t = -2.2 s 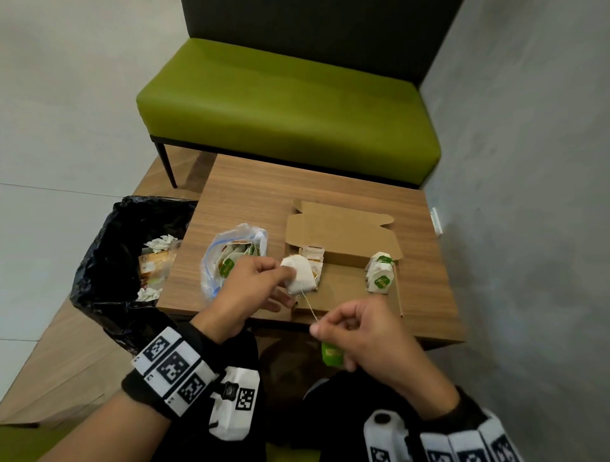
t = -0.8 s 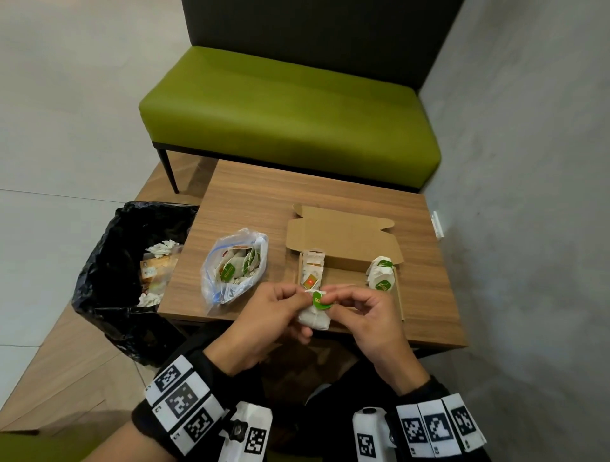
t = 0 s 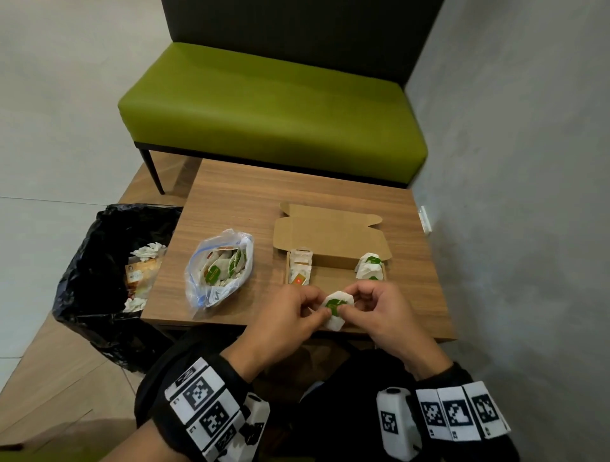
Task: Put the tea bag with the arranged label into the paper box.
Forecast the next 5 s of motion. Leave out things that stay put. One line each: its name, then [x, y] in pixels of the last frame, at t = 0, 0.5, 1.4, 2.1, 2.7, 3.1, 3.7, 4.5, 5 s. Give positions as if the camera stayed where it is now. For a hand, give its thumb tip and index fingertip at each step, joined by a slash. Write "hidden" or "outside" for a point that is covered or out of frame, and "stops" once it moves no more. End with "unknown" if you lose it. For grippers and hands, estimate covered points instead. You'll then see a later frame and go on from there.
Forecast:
white tea bag with green label: [336, 310] [372, 284] [369, 285] [364, 285] [364, 285] [364, 285] hidden hidden hidden
white tea bag with green label: hidden hidden hidden hidden hidden [260, 273] [322, 287] [369, 293] [372, 291]
left hand: [331, 309]/[339, 308] [329, 337]/[326, 301] [326, 325]/[327, 298] [215, 268]/[212, 252] [227, 269]/[221, 269] [267, 276]/[264, 258] [319, 292]/[320, 290] [331, 330]/[331, 308] [329, 327]/[329, 309]
right hand: [334, 309]/[333, 302] [376, 287]/[372, 282] [374, 279]/[379, 273] [236, 276]/[224, 266] [237, 269]/[239, 242] [275, 277]/[273, 274] [327, 290]/[326, 287] [373, 296]/[374, 293] [377, 292]/[382, 278]

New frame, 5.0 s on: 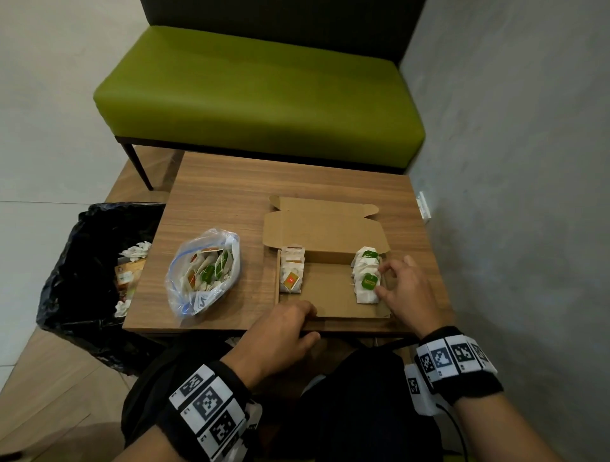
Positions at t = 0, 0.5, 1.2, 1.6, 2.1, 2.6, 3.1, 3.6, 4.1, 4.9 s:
white tea bag with green label: hidden hidden hidden hidden [216, 259] [277, 273] [285, 261] [276, 261] [289, 273] [302, 290]
left hand: [323, 330]/[323, 309] [323, 330]/[324, 310] [204, 287]/[192, 260] [205, 292]/[192, 262] [206, 289]/[196, 253] [270, 272]/[277, 259] [274, 263]/[278, 258] [264, 260]/[269, 258] [285, 272]/[285, 267] [292, 291]/[301, 289]
right hand: [374, 287]/[378, 272] [358, 286]/[350, 274] [222, 254]/[211, 251] [214, 256]/[218, 254] [216, 257]/[219, 255] [281, 267]/[280, 257] [305, 292]/[303, 279] [310, 304]/[309, 290] [297, 280]/[299, 278] [316, 283]/[315, 279]

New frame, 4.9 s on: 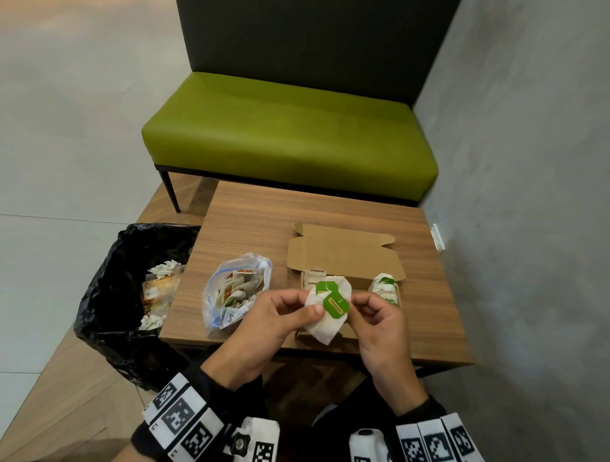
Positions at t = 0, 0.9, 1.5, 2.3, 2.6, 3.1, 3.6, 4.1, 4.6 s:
white tea bag with green label: hidden hidden hidden hidden [340, 317] [336, 316] [355, 302] [347, 306] [341, 311]
white tea bag with green label: [328, 309] [316, 305] [327, 341] [315, 310] [312, 306] [321, 310] [318, 302] [334, 307] [333, 313]
left hand: [320, 308]/[327, 307] [311, 302]/[320, 304] [325, 333]/[325, 336] [308, 304]/[320, 316] [307, 301]/[320, 314] [316, 304]/[327, 315] [311, 296]/[324, 305] [326, 300]/[337, 293] [331, 304]/[327, 285]
right hand: [340, 303]/[339, 299] [323, 340]/[315, 341] [344, 313]/[329, 284] [354, 304]/[352, 293] [347, 310]/[348, 304] [339, 304]/[338, 303] [356, 306]/[355, 297] [348, 308]/[345, 297] [348, 311]/[343, 302]

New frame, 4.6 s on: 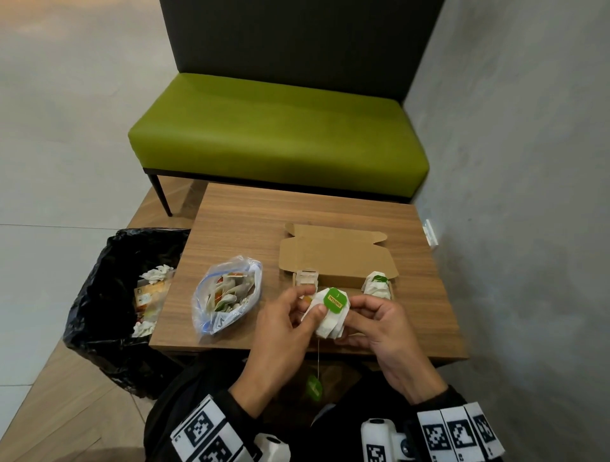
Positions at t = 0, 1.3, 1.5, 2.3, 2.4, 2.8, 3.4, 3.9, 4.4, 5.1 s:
white tea bag with green label: [332, 312] [379, 319] [378, 321] [378, 321] [378, 321] [378, 321] hidden hidden hidden hidden
white tea bag with green label: [324, 314] [301, 304] [306, 308] [323, 323] [328, 324] [383, 297] [382, 321] stops
white tea bag with green label: hidden [313, 311] [318, 314] [311, 312] [314, 311] [291, 305] [309, 321] [311, 318] [316, 319] [312, 327]
left hand: [322, 305]/[318, 286] [294, 301]/[301, 302] [299, 305]/[306, 305] [313, 315]/[314, 311] [316, 315]/[316, 312] [289, 299]/[292, 303] [308, 315]/[307, 318] [309, 314]/[308, 315] [315, 311]/[317, 315] [310, 317]/[312, 321]
right hand: [339, 312]/[335, 303] [386, 319]/[385, 308] [382, 298]/[387, 294] [336, 321]/[339, 306] [336, 322]/[337, 312] [390, 304]/[391, 294] [381, 321]/[384, 315] [394, 315]/[393, 312] [359, 332]/[354, 302] [311, 403]/[309, 400]

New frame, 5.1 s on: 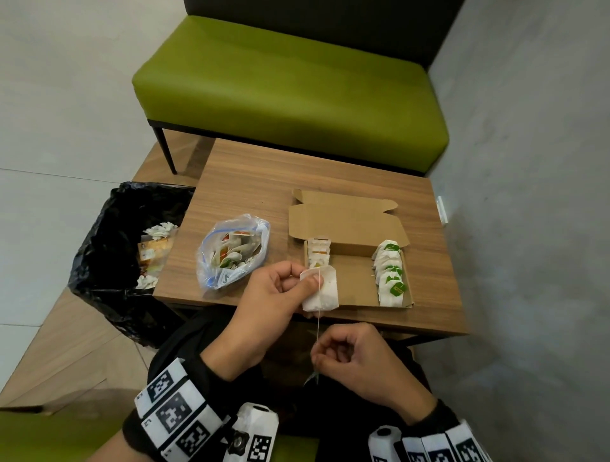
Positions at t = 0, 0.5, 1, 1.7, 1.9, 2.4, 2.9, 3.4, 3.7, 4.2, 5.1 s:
white tea bag with green label: [319, 289] [320, 306] [330, 317] [325, 319] [328, 321] [334, 315] [357, 280] [368, 261] [365, 254] [362, 251] [360, 251]
clear zip bag of tea bags: [234, 251] [234, 251] [234, 251] [234, 251] [234, 251] [234, 251] [234, 251] [234, 251] [234, 251] [234, 251] [255, 260]
left hand: [318, 279]/[320, 282] [322, 293]/[324, 313] [334, 301]/[341, 314] [331, 302]/[337, 319] [327, 296]/[337, 322] [339, 319]/[341, 311] [344, 314]/[340, 283] [332, 325]/[331, 293] [331, 326]/[327, 300] [335, 320]/[337, 289] [243, 278]/[239, 250]
right hand: [312, 361]/[310, 359] [326, 322]/[321, 321] [345, 287]/[350, 272] [338, 310]/[334, 306] [338, 306]/[333, 306] [343, 312]/[343, 306] [370, 277]/[366, 274] [373, 253]/[368, 252] [372, 242]/[365, 240] [373, 240]/[364, 234] [275, 280]/[269, 275]

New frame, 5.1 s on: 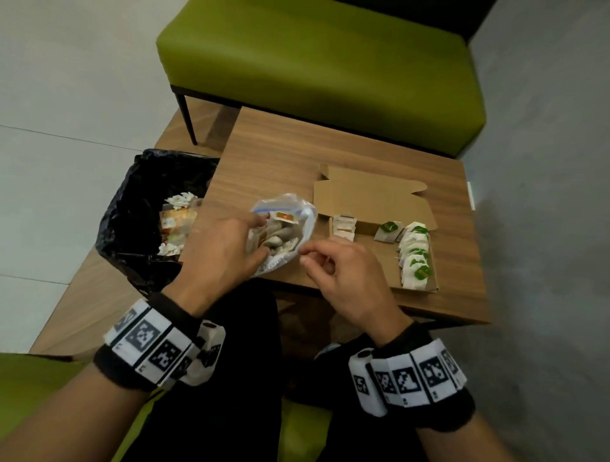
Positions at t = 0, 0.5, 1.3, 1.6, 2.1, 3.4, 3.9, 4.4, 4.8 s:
tea bag with orange label: hidden hidden hidden hidden [313, 223] [371, 258] [368, 256] [354, 250] [341, 252]
speckled square tea bag: hidden hidden hidden hidden hidden [310, 244] [303, 224] [285, 217] [294, 230]
clear zip bag of tea bags: [281, 232] [288, 252] [286, 261] [285, 261] [277, 230] [293, 215] stops
left hand: [269, 250]/[264, 222] [280, 261]/[267, 225] [286, 280]/[287, 236] [286, 282]/[287, 234] [275, 251]/[265, 209] [312, 249]/[313, 248] [307, 227]/[311, 224] [289, 224]/[294, 215] [295, 235]/[302, 228]
right hand: [302, 253]/[296, 248] [313, 265]/[307, 245] [290, 267]/[287, 265] [289, 258]/[290, 258] [313, 228]/[316, 222] [378, 259]/[376, 253] [375, 256]/[372, 251] [356, 247]/[358, 250] [341, 248]/[346, 250]

